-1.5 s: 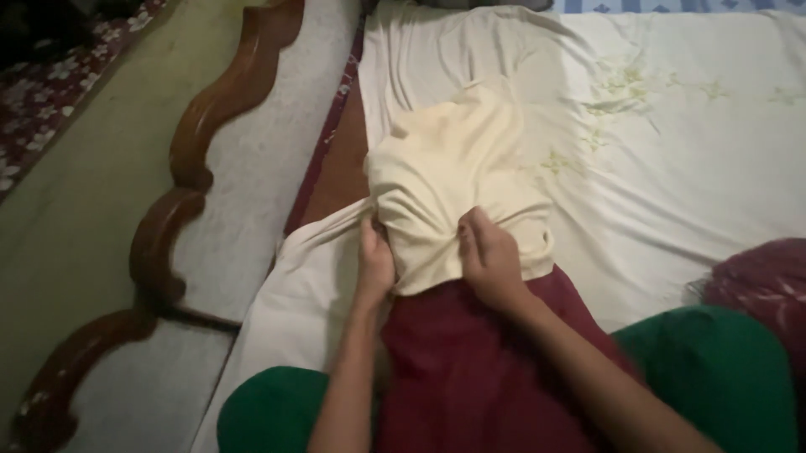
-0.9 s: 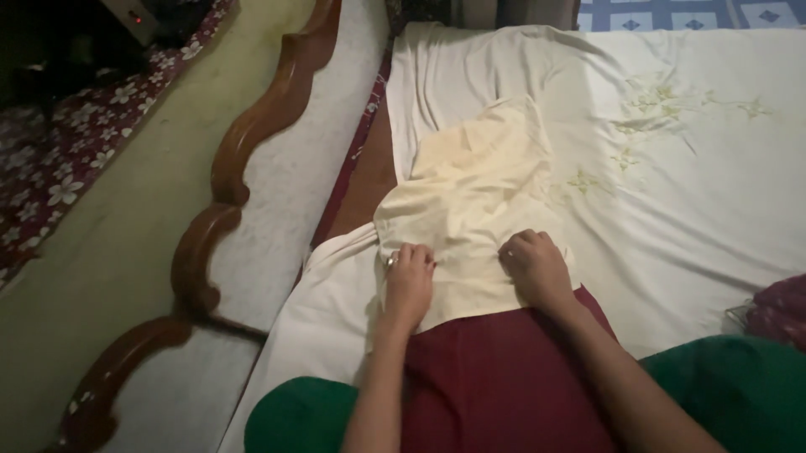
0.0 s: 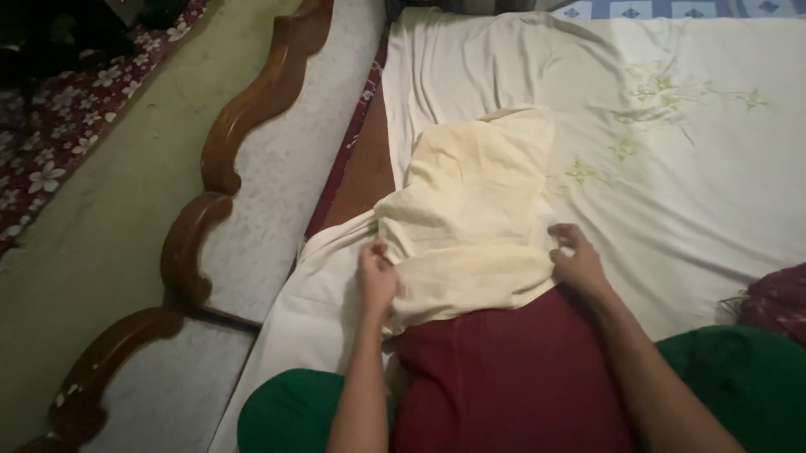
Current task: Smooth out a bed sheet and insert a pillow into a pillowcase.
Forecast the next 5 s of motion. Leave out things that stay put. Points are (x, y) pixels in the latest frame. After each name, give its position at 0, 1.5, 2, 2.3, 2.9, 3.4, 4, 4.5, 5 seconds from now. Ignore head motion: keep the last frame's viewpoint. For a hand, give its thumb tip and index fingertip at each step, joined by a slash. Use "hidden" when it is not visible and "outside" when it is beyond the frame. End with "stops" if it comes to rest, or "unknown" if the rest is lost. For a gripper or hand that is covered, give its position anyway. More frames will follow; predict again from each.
cream embroidered pillowcase: (472, 224) (498, 218) (512, 214) (603, 176) (497, 203) (494, 187) (486, 182) (503, 213) (493, 235)
maroon pillow: (497, 359) (517, 354) (530, 343) (596, 314) (561, 311) (512, 308) (469, 317) (508, 340) (505, 360)
left hand: (392, 267)/(384, 244) (415, 293)/(415, 289) (457, 249)/(436, 232) (496, 247)/(486, 214) (403, 236)/(398, 228) (418, 235)/(390, 214) (413, 256)/(395, 242) (427, 262)/(427, 251) (420, 254)/(409, 281)
right hand: (557, 245)/(555, 229) (483, 265)/(479, 253) (575, 227)/(593, 235) (663, 140)/(717, 99) (416, 306)/(417, 297) (521, 285)/(529, 242) (552, 247)/(535, 251) (527, 285)/(540, 260) (515, 278)/(519, 280)

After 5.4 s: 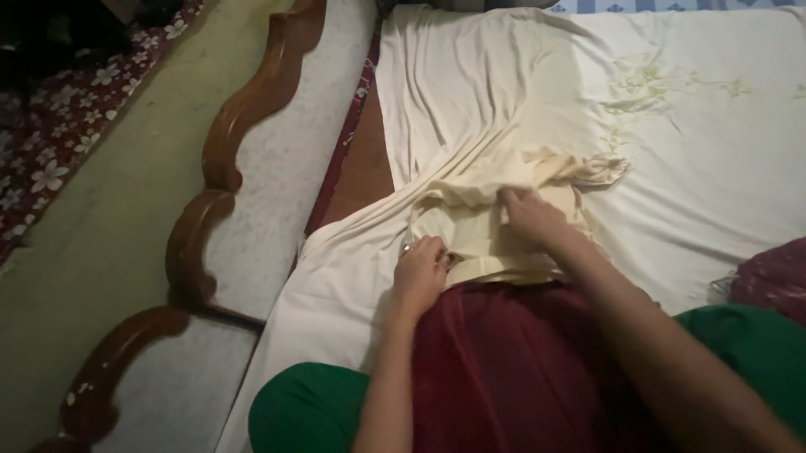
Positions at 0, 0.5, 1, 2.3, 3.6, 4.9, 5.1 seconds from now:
cream embroidered pillowcase: (494, 220) (506, 209) (493, 217) (511, 131) (457, 165) (451, 152) (467, 158)
maroon pillow: (516, 346) (514, 340) (509, 333) (555, 283) (466, 290) (493, 282) (520, 299)
left hand: (449, 260)/(444, 253) (426, 253)/(423, 246) (415, 244)/(413, 244) (442, 220)/(437, 204) (415, 264)/(391, 216) (431, 273)/(413, 245) (447, 305)/(447, 297)
right hand: (502, 225)/(500, 192) (485, 226)/(487, 219) (550, 216)/(548, 206) (538, 120)/(530, 50) (446, 246)/(450, 217) (501, 198)/(501, 161) (469, 254)/(462, 195)

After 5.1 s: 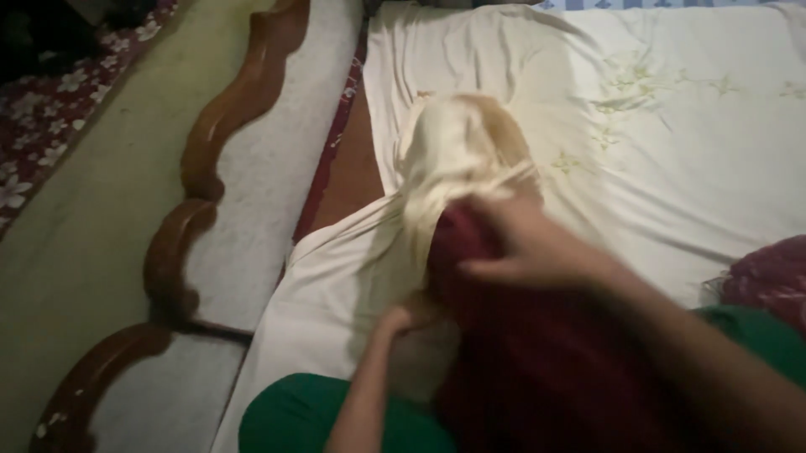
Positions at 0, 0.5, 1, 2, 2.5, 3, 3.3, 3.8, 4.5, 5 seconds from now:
cream embroidered pillowcase: (460, 157) (450, 172) (495, 181) (495, 175) (453, 189) (464, 208) (477, 200) (470, 207) (462, 209) (477, 218)
maroon pillow: (516, 302) (504, 310) (539, 309) (526, 299) (472, 301) (476, 304) (485, 297) (479, 301) (474, 303) (486, 312)
left hand: (442, 306)/(441, 298) (434, 253)/(421, 235) (472, 268)/(479, 241) (451, 261)/(441, 234) (395, 256)/(391, 238) (442, 283)/(436, 278) (409, 258)/(397, 248) (400, 242)/(379, 235) (414, 247)/(373, 239) (390, 237)/(402, 226)
right hand: (464, 263)/(455, 200) (470, 234)/(472, 215) (549, 265)/(558, 244) (583, 233)/(583, 225) (507, 243)/(514, 227) (496, 319)/(478, 318) (434, 273)/(443, 262) (439, 253)/(444, 213) (456, 295)/(454, 247) (545, 198)/(556, 179)

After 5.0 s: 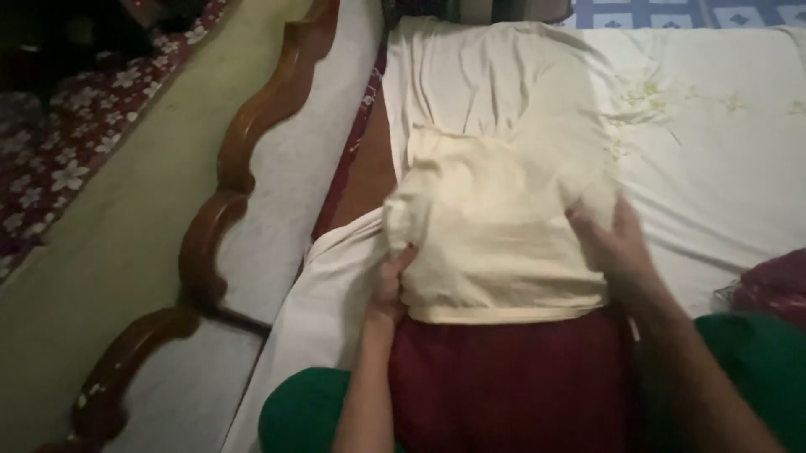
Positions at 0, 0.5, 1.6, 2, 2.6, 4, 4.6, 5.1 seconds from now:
cream embroidered pillowcase: (501, 229) (475, 210) (488, 207) (481, 214) (487, 213) (584, 143) (514, 191) (509, 186)
maroon pillow: (506, 321) (494, 302) (500, 293) (495, 298) (503, 308) (635, 256) (553, 276) (543, 279)
left hand: (415, 243)/(427, 234) (432, 284)/(420, 261) (404, 296)/(405, 277) (414, 277)/(405, 258) (413, 269)/(416, 258) (458, 280)/(460, 258) (458, 270)/(454, 251) (468, 293)/(478, 285)
right hand: (571, 212)/(581, 194) (521, 291)/(525, 256) (594, 274)/(593, 259) (569, 266)/(553, 256) (545, 280)/(541, 269) (605, 145)/(610, 118) (465, 375)/(458, 369) (527, 250)/(518, 236)

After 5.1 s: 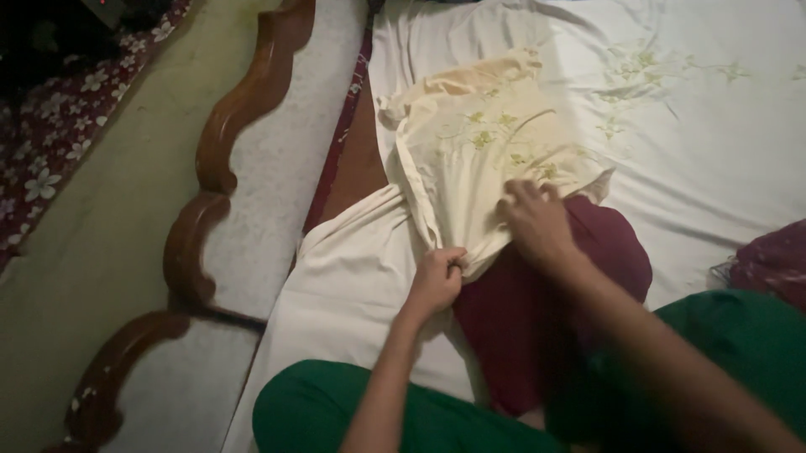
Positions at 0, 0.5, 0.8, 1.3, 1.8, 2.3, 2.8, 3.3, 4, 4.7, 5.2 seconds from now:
cream embroidered pillowcase: (489, 154) (502, 179) (500, 182) (504, 186) (497, 172) (480, 178) (476, 188) (485, 210) (483, 212) (435, 177) (437, 158)
maroon pillow: (529, 245) (523, 250) (524, 252) (527, 251) (509, 242) (487, 250) (480, 264) (482, 273) (482, 257) (444, 211) (448, 198)
left hand: (455, 266)/(464, 257) (481, 298)/(473, 281) (484, 330)/(470, 314) (450, 245)/(431, 239) (444, 238)/(423, 215) (403, 261)/(397, 244) (425, 245)/(420, 233) (432, 326)/(436, 309) (416, 242)/(397, 236) (468, 296)/(446, 233) (452, 261)/(437, 251)
right hand: (511, 218)/(501, 205) (582, 258)/(562, 246) (555, 267)/(542, 236) (514, 235)/(533, 192) (551, 193)/(572, 186) (536, 270)/(562, 247) (484, 306)/(485, 252) (490, 334)/(493, 314) (510, 217)/(522, 203) (517, 261)/(525, 217) (500, 247)/(498, 235)

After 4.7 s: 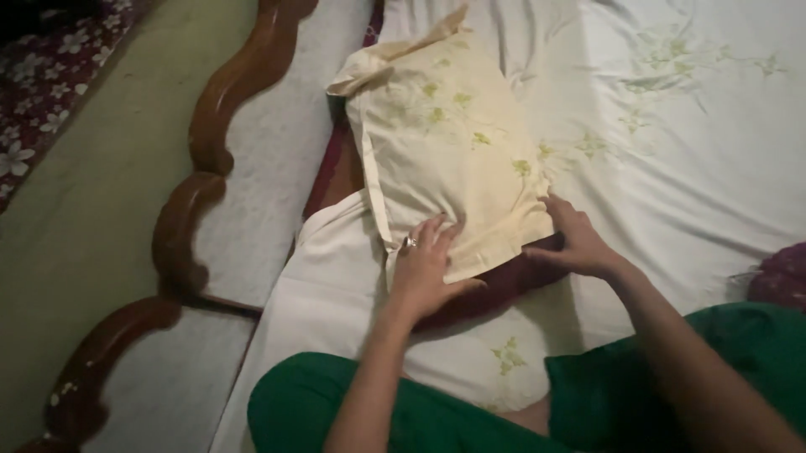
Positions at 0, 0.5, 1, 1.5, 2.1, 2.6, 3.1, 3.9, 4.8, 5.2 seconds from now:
cream embroidered pillowcase: (447, 151) (451, 131) (447, 135) (456, 131) (468, 116) (447, 126) (457, 128) (483, 120) (466, 160) (470, 161)
maroon pillow: (456, 189) (461, 175) (460, 180) (465, 177) (472, 160) (450, 163) (462, 162) (493, 157) (471, 188) (477, 193)
left hand: (479, 282)/(458, 214) (463, 245)/(447, 233) (431, 253)/(436, 251) (389, 254)/(385, 232) (377, 212)/(370, 183) (356, 224)/(353, 201) (350, 228)/(366, 209) (396, 234)/(399, 218) (544, 270)/(543, 261) (508, 265)/(505, 227)
right hand: (531, 244)/(542, 196) (516, 230)/(514, 218) (575, 182)/(559, 176) (573, 228)/(558, 190) (595, 184)/(575, 167) (541, 202)/(528, 192) (578, 194)/(553, 172) (555, 165)/(518, 144) (524, 223)/(503, 205) (583, 208)/(563, 194)

